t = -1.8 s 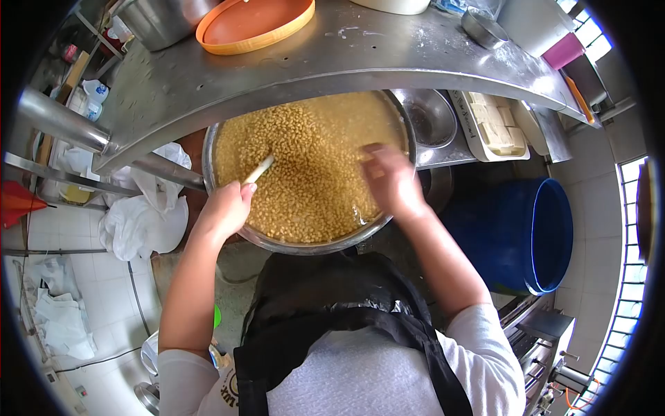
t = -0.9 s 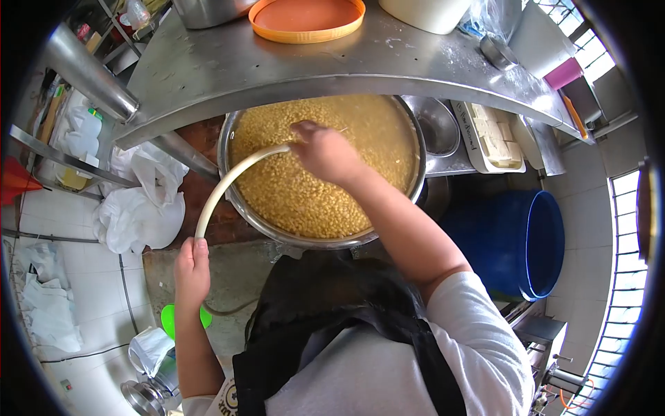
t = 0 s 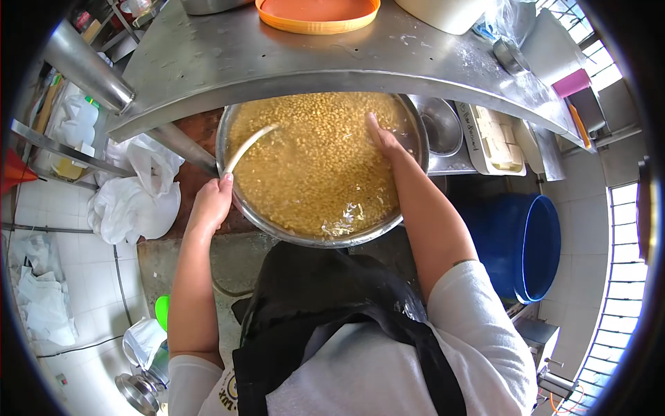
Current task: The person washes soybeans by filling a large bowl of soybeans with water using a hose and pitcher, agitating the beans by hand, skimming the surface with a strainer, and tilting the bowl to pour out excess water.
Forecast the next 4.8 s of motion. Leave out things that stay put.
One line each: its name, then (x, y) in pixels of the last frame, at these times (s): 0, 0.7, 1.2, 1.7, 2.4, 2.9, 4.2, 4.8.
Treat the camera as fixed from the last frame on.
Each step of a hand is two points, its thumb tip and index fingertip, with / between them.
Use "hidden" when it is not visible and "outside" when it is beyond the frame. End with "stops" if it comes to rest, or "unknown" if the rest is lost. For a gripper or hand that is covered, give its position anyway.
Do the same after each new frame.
cream rubber hose: (235, 159) (236, 159) (235, 160) (235, 159) (235, 160) (237, 158) (192, 197) (224, 183)
left hand: (228, 172)/(225, 190) (231, 174)/(225, 191) (232, 175)/(225, 191) (232, 175)/(226, 192) (231, 176)/(225, 191) (232, 174)/(226, 190) (169, 247)/(163, 266) (221, 200)/(213, 218)
right hand: (362, 119)/(369, 127) (339, 117)/(333, 112) (304, 99)/(309, 88) (353, 139)/(352, 127) (364, 128)/(358, 125) (431, 262)/(436, 254) (328, 186)/(319, 168) (334, 146)/(342, 144)

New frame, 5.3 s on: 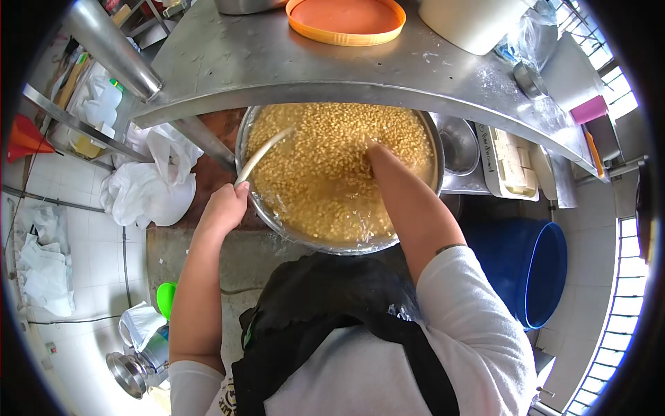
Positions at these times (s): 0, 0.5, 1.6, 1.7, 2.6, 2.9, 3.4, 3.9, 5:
right hand: (348, 149)/(357, 151) (320, 136)/(332, 136) (372, 116)/(381, 111) (372, 115)/(379, 113) (346, 113)/(346, 120) (322, 124)/(328, 113) (337, 218)/(325, 192) (326, 213)/(324, 202) (326, 170)/(328, 168)

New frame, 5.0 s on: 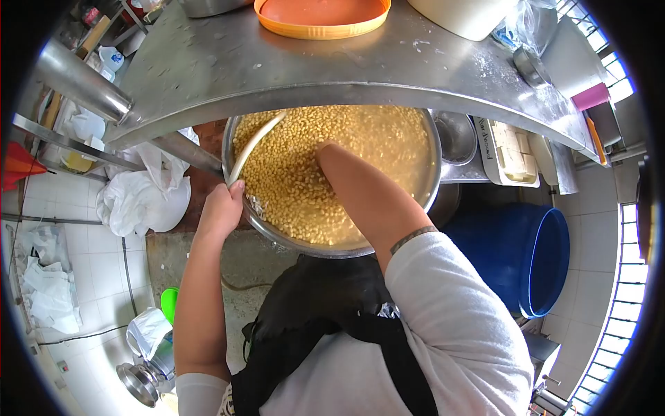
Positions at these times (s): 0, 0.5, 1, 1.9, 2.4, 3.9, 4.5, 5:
cream rubber hose: (239, 164) (240, 163) (240, 165) (242, 165) (231, 164) (283, 271) (228, 163) (242, 166)
wide steel basin with bean scraps: (444, 202) (444, 202) (444, 202) (444, 202) (444, 202) (434, 191) (419, 210) (419, 210)
left hand: (239, 180)/(230, 197) (240, 179)/(233, 199) (239, 183)/(232, 197) (240, 183)/(236, 200) (237, 179)/(230, 195) (225, 183)/(219, 190) (236, 180)/(234, 188) (231, 184)/(234, 199)
right hand: (317, 168)/(320, 165) (319, 161)/(322, 159) (325, 169)/(326, 164) (442, 193)/(442, 179) (395, 254)/(394, 258) (407, 223)/(407, 228) (391, 274)/(392, 273) (432, 242)/(438, 236)

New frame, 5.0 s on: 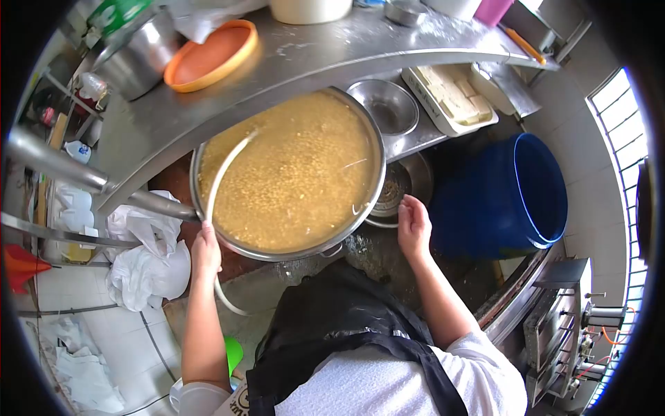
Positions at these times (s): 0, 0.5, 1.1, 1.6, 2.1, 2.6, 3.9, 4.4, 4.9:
cream rubber hose: (211, 205) (196, 234) (179, 247) (202, 234) (210, 215) (213, 204) stops
left hand: (206, 222)/(214, 235) (196, 253)/(203, 263) (171, 284)/(183, 293) (194, 261)/(200, 275) (207, 230)/(213, 243) (211, 219)/(209, 234) stops
right hand: (400, 209)/(404, 201) (351, 165)/(349, 156) (429, 222)/(433, 218) (382, 202)/(382, 192) (404, 205)/(405, 200) (408, 167)/(409, 167) (314, 150)/(327, 124) (301, 146)/(328, 141) (306, 154)/(314, 151)

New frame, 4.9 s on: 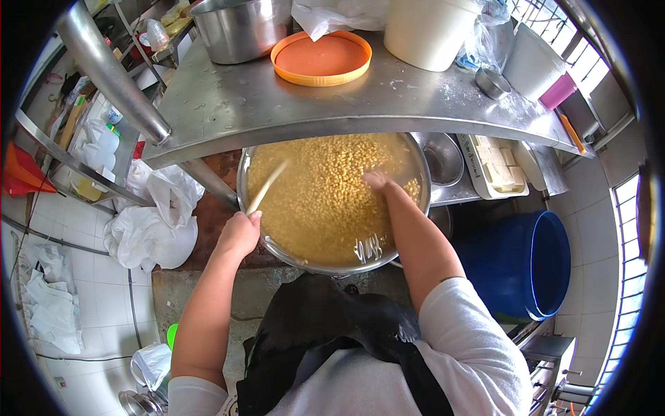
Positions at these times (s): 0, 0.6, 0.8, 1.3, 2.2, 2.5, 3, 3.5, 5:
right hand: (354, 177)/(360, 176) (347, 184)/(346, 181) (345, 177)/(347, 174) (332, 168)/(326, 170) (316, 161)/(322, 146) (303, 217)/(300, 206) (319, 215)/(311, 208) (338, 168)/(333, 167) (332, 252)/(327, 242)

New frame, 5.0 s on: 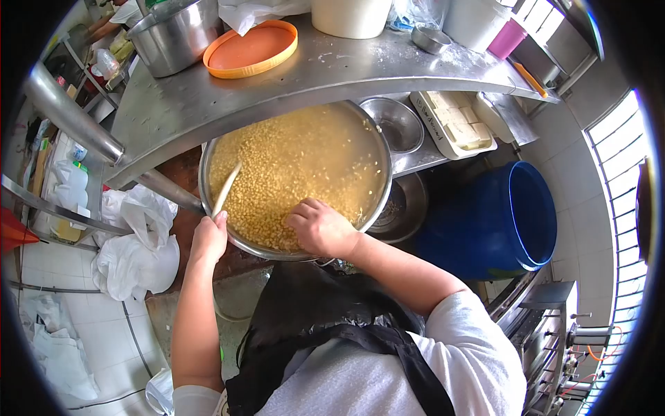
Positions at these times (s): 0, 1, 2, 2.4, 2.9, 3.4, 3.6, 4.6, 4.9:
cream rubber hose: (222, 198) (222, 198) (220, 200) (197, 233) (175, 269) (197, 249) (203, 244) (207, 200) (210, 189)
left hand: (222, 212)/(215, 228) (222, 212)/(216, 229) (219, 217)/(214, 233) (199, 257)/(195, 273) (173, 306)/(182, 299) (198, 300)/(189, 278) (202, 293)/(193, 271) (203, 229)/(197, 210) (205, 214)/(201, 199)
right hand: (299, 237)/(292, 227) (361, 133)/(364, 117) (291, 185)/(290, 168) (214, 243)/(196, 220) (191, 254)/(186, 233) (215, 225)/(212, 207) (234, 224)/(227, 203) (348, 212)/(351, 206) (349, 211)/(351, 207)

